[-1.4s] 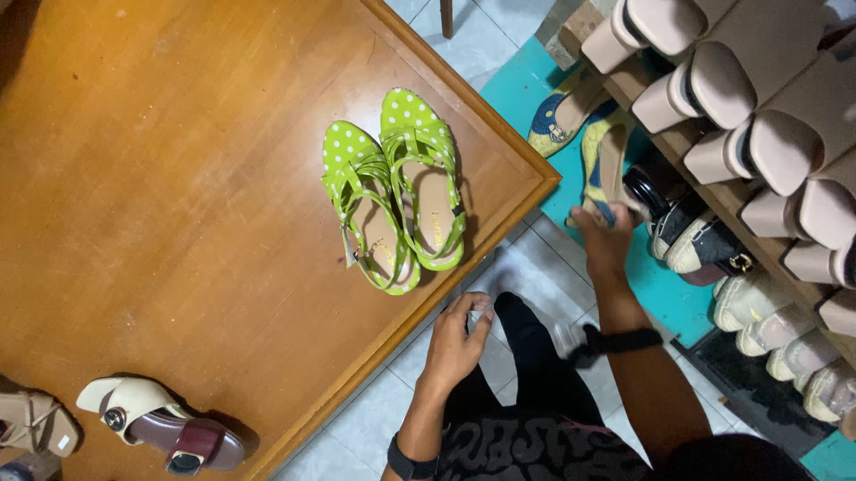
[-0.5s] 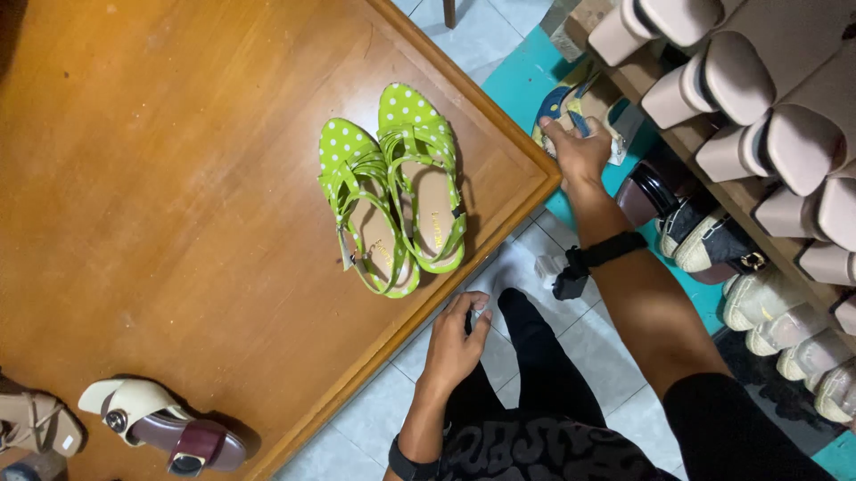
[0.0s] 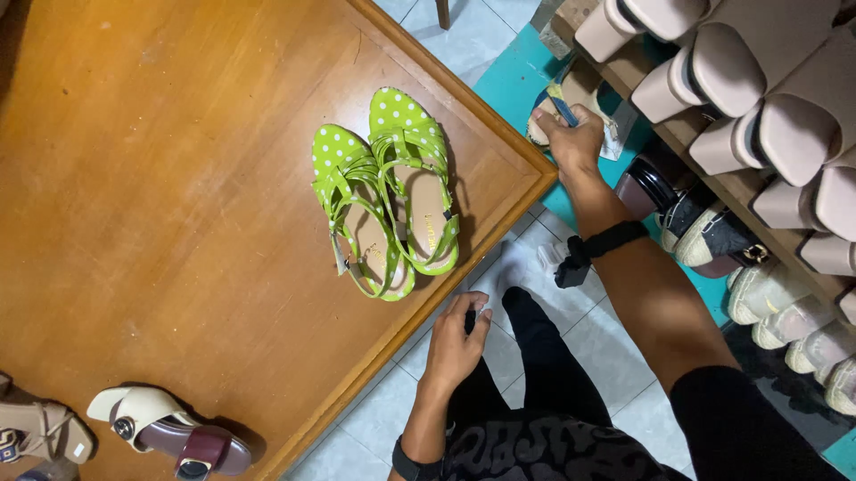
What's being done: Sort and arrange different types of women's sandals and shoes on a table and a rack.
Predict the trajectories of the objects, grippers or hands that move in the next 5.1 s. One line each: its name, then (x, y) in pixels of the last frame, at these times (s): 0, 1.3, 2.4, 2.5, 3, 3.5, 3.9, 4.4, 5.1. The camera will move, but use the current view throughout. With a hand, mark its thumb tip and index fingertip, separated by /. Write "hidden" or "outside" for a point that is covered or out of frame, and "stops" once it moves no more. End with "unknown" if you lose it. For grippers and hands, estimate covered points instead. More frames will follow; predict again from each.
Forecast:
yellow and blue sandal: (564, 104) (562, 126) (537, 102) (537, 104) (536, 90) stops
green polka-dot sandal: (360, 211) (360, 211) (360, 211) (360, 211) (360, 211) (392, 309) (406, 301) (697, 355) (704, 172)
green polka-dot sandal: (413, 180) (413, 180) (413, 180) (413, 180) (413, 180) (446, 293) (472, 298) (736, 329) (752, 200)
left hand: (488, 312)/(484, 298) (487, 307)/(484, 294) (493, 309)/(489, 296) (493, 311)/(490, 297) (459, 338)/(459, 332) (390, 309)/(385, 290) (420, 314)/(385, 279) (633, 370)/(588, 314) (654, 224)/(616, 182)
right hand: (537, 112)/(550, 118) (609, 156)/(613, 154) (560, 83)/(560, 91) (561, 84)/(561, 93) (592, 156)/(602, 143) (451, 284)/(460, 251) (461, 301)/(481, 254) (668, 326)/(664, 295) (688, 211)/(671, 198)

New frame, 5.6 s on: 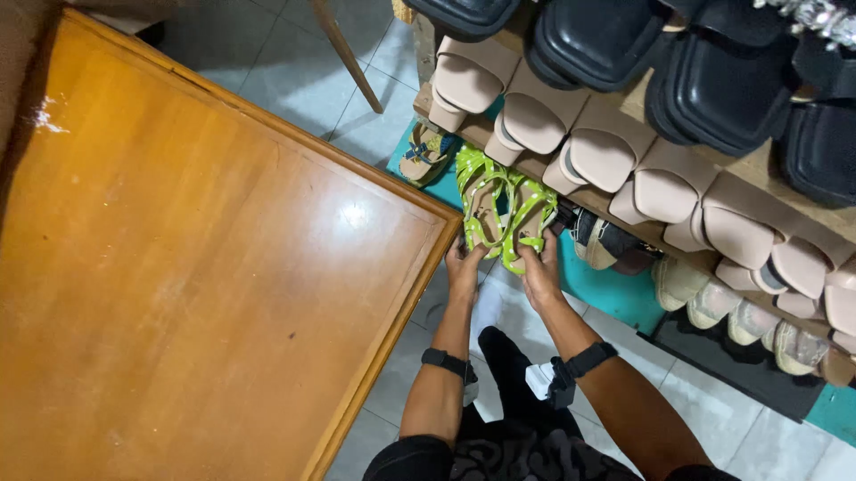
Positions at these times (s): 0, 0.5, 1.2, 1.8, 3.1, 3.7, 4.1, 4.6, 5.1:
green polka-dot sandal: (483, 200) (457, 185) (452, 174) (438, 163) (448, 165) (458, 188) (458, 188) hidden hidden
green polka-dot sandal: (528, 222) (503, 220) (501, 224) (483, 207) (492, 185) (495, 207) (495, 207) hidden hidden
left hand: (485, 243)/(471, 222) (450, 220)/(433, 202) (458, 206)/(423, 188) (445, 189)/(421, 172) (444, 191)/(422, 175) (467, 314)/(454, 300) outside/(381, 478) outside outside
right hand: (521, 246)/(536, 223) (496, 244)/(510, 223) (501, 251)/(508, 232) (478, 239)/(489, 221) (477, 188)/(498, 181) (491, 285)/(489, 277) (457, 328)/(453, 324) outside outside

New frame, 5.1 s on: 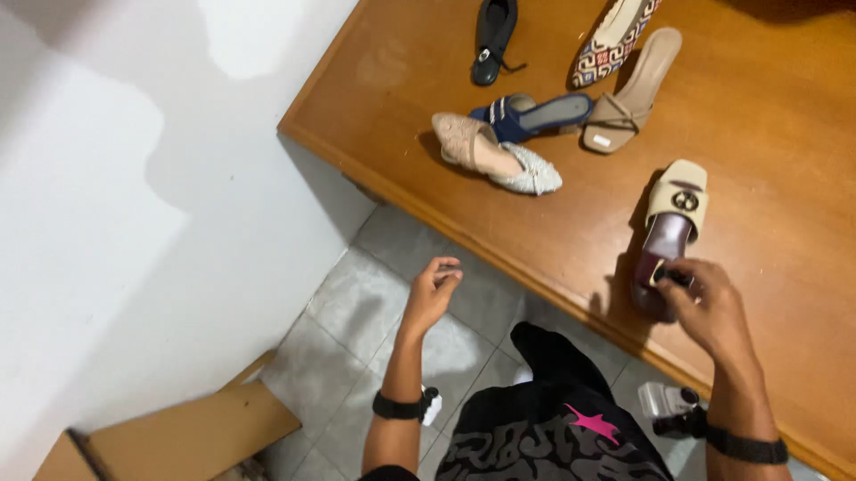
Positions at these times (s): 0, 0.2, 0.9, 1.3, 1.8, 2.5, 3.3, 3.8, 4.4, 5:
nested beige and silver flats: (495, 154) (495, 154) (495, 154) (495, 154) (495, 154) (473, 159) (502, 177) (542, 170) (580, 180) (580, 180)
navy blue slide sandal: (532, 116) (532, 116) (532, 116) (507, 117) (506, 117) (508, 108) (506, 96) (504, 94) (531, 123) (554, 136)
nested cream and maroon slides: (670, 238) (670, 238) (670, 238) (670, 238) (670, 238) (670, 238) (670, 238) (670, 238) (657, 212) (675, 214)
left hand: (459, 272)/(457, 263) (457, 187)/(454, 180) (467, 76)/(468, 73) (478, 99)/(481, 89) (479, 116)/(486, 86) (480, 116)/(484, 82) (484, 110)/(486, 79) (483, 112)/(483, 82) (520, 148)/(503, 128) (541, 176)/(535, 144)
right hand: (668, 280)/(674, 262) (656, 252)/(663, 233) (608, 155)/(618, 149) (573, 181)/(594, 169) (530, 181)/(540, 171) (489, 168)/(496, 139) (528, 197)/(525, 183) (555, 207)/(571, 189) (652, 251)/(703, 218) (714, 254)/(746, 200)

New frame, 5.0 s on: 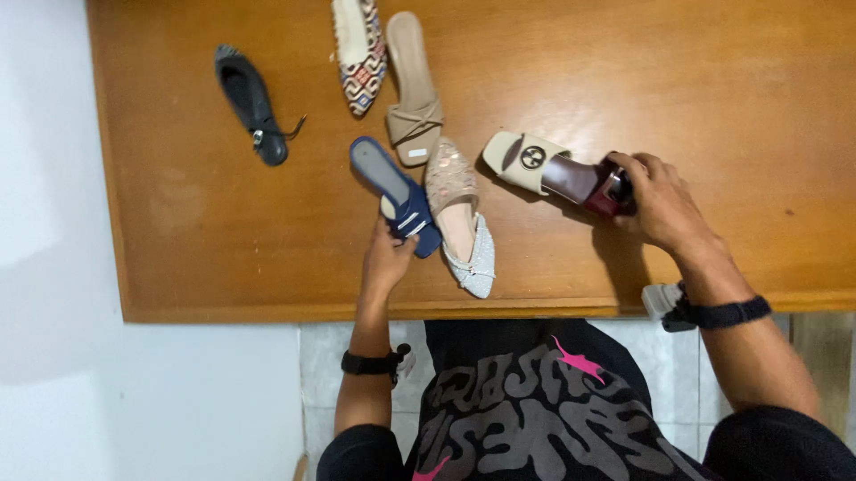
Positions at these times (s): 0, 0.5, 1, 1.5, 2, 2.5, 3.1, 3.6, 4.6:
nested beige and silver flats: (459, 218) (459, 218) (459, 218) (443, 195) (425, 229) (441, 300) (633, 421) outside outside
navy blue slide sandal: (396, 195) (385, 188) (358, 181) (358, 181) (369, 198) (370, 187) (370, 187) (370, 187) hidden
nested cream and maroon slides: (562, 174) (531, 161) (540, 170) stops
left hand: (414, 236)/(387, 206) (411, 236)/(381, 209) (388, 242)/(378, 213) (356, 243)/(361, 223) (378, 239)/(366, 202) (405, 302)/(421, 232) (628, 422)/(662, 367) (796, 422)/(798, 396) outside
right hand: (615, 224)/(610, 158) (519, 188)/(510, 151) (434, 197)/(441, 169) (427, 247)/(462, 190) (435, 294)/(453, 231) (480, 371)/(480, 291) outside/(679, 431) outside outside

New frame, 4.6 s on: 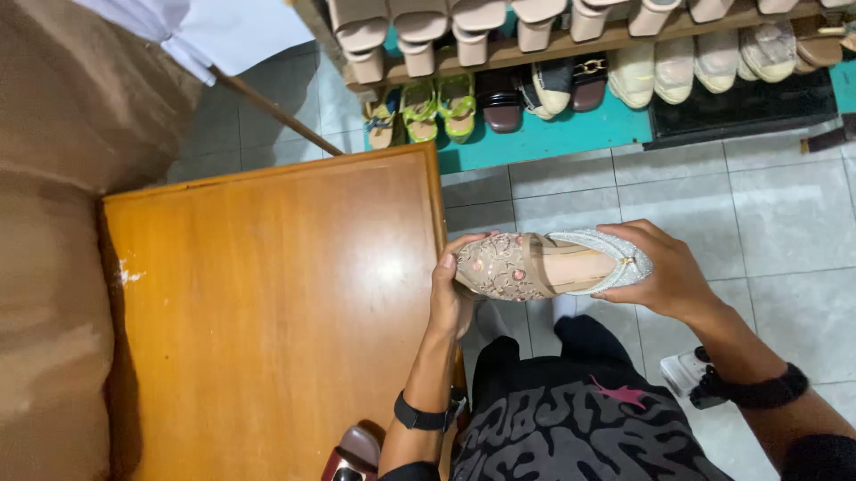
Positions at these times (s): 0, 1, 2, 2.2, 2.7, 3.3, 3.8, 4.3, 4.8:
nested beige and silver flats: (551, 265) (773, 166) (517, 193) (503, 177) (494, 132) (495, 125) (494, 129) (489, 134) (490, 127)
left hand: (446, 251)/(480, 237) (721, 214)/(713, 174) (524, 239)/(503, 215) (505, 221)/(489, 199) (499, 153)/(493, 136) (492, 139)/(476, 132) (490, 145)/(482, 142) (481, 146)/(478, 145) (482, 141)/(478, 139)
right hand: (597, 296)/(601, 229) outside (528, 229)/(530, 195) (514, 213)/(521, 185) (496, 164)/(493, 147) (503, 130)/(506, 129) (499, 130)/(497, 137) (493, 130)/(493, 139) (493, 126)/(493, 132)

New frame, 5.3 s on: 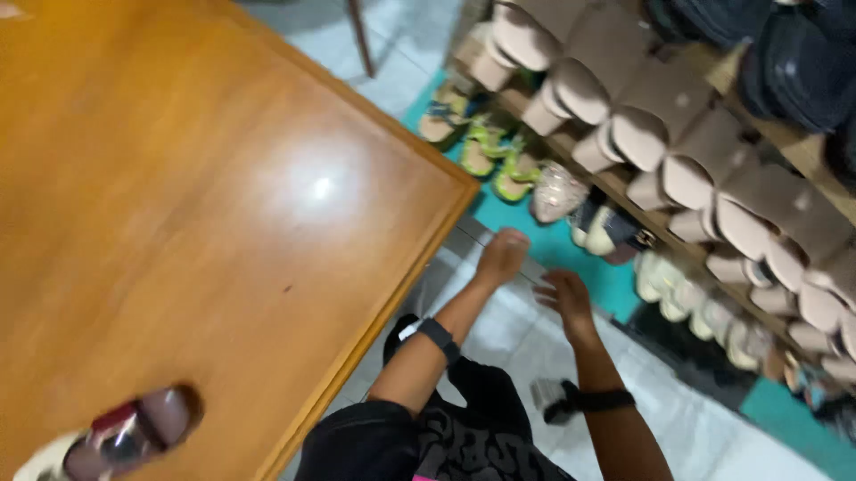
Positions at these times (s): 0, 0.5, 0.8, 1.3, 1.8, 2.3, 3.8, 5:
left hand: (523, 241)/(524, 241) (374, 375)/(374, 364) outside outside outside outside outside outside
right hand: (557, 274)/(553, 271) (518, 332)/(516, 325) (472, 351)/(469, 345) (293, 471)/(291, 464) outside outside outside outside

